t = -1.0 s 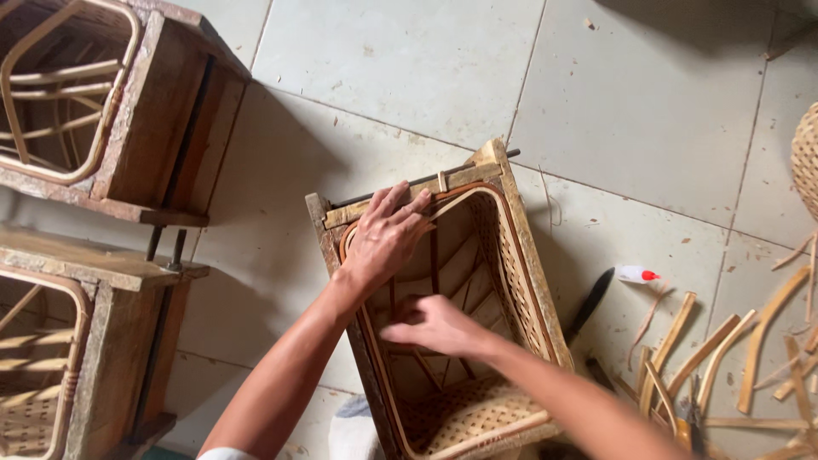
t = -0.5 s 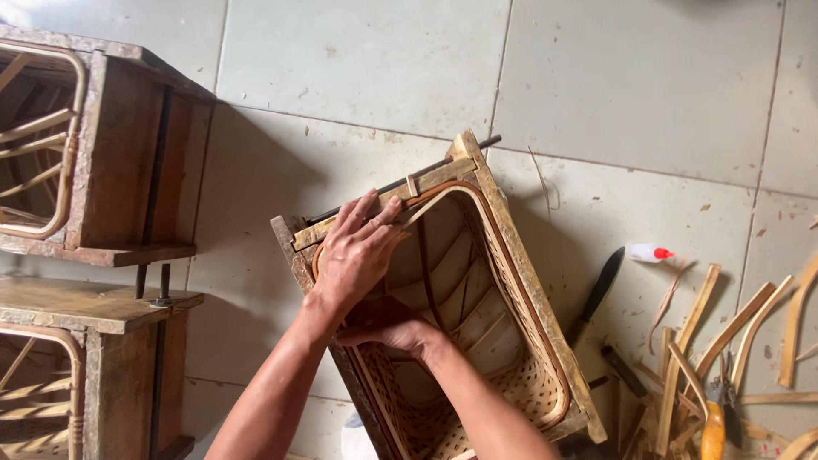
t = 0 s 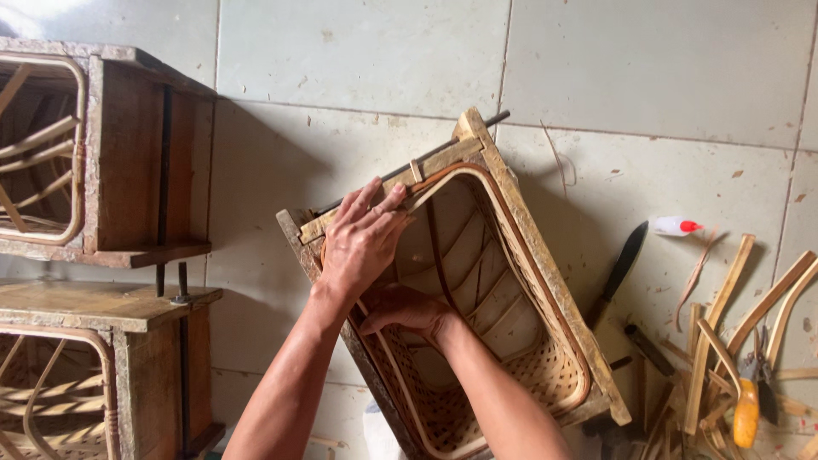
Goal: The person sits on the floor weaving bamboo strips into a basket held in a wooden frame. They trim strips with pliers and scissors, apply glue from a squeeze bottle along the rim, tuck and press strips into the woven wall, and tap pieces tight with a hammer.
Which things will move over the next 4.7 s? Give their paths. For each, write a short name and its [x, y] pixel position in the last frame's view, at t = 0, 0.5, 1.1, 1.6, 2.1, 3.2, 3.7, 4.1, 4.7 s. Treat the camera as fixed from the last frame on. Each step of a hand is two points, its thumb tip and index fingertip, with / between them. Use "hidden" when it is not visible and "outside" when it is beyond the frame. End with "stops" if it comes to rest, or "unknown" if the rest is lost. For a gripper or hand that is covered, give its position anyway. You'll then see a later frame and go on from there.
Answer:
wooden frame holding a woven basket: [450, 300] [451, 299] [453, 302] [454, 297] [435, 295] [424, 296] [444, 294] stops
long flat bamboo strip: [711, 322] [711, 322] [711, 322] [711, 322] [711, 322] [697, 338] [689, 316] [528, 274] [511, 262]
left hand: [403, 219]/[404, 207] [404, 205]/[400, 193] [396, 211]/[398, 177] [407, 199]/[400, 166] [393, 196]/[391, 179] [370, 193]/[371, 172] [398, 189]/[400, 171] [403, 196]/[404, 175] [403, 196]/[402, 166]
right hand: [364, 330]/[343, 306] [376, 288]/[369, 280] [522, 243]/[495, 224] [485, 213]/[470, 209] [469, 206]/[493, 225] [705, 267]/[720, 272] [652, 232]/[649, 191] [469, 206]/[460, 174] [449, 213]/[438, 185]

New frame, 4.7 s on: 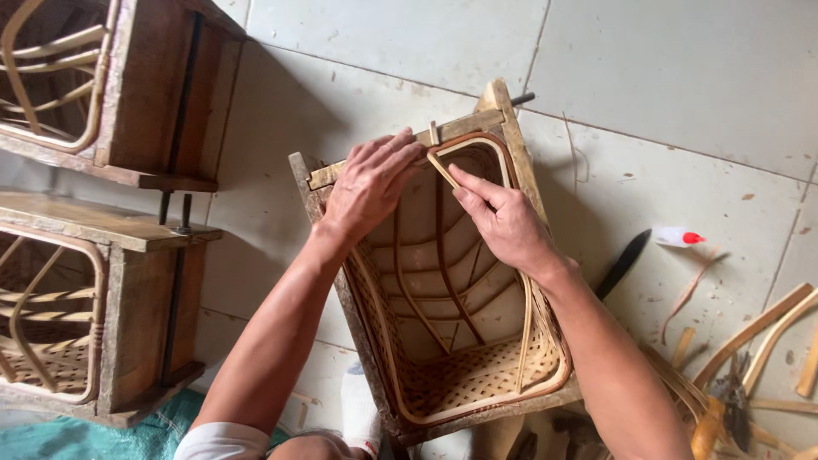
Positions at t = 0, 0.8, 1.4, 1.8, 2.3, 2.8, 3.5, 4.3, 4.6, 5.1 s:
wooden frame holding a woven basket: [437, 271] [441, 274] [407, 276] [351, 273] [433, 289] [472, 284] [468, 282] [441, 297] [434, 298] [420, 292]
long flat bamboo strip: [514, 249] [515, 277] [438, 241] stops
ball-peen hammer: outside outside outside outside [500, 423] [383, 359] [394, 259] [463, 214] [706, 357] [652, 360]
left hand: [415, 171]/[419, 140] [404, 176]/[438, 143] [311, 217]/[275, 220] [259, 282]/[223, 296] [307, 295]/[282, 294] [341, 300]/[314, 293] [357, 266]/[322, 239] [364, 265]/[318, 223] [462, 244]/[437, 187] [541, 226]/[554, 206]
right hand: [460, 193]/[453, 164] [448, 212]/[451, 179] [580, 349]/[594, 319] [574, 422]/[595, 442] [702, 407]/[709, 407] [410, 308]/[375, 325] [389, 238]/[397, 252] [463, 185]/[472, 172] [685, 299]/[668, 282] [645, 333]/[637, 313]

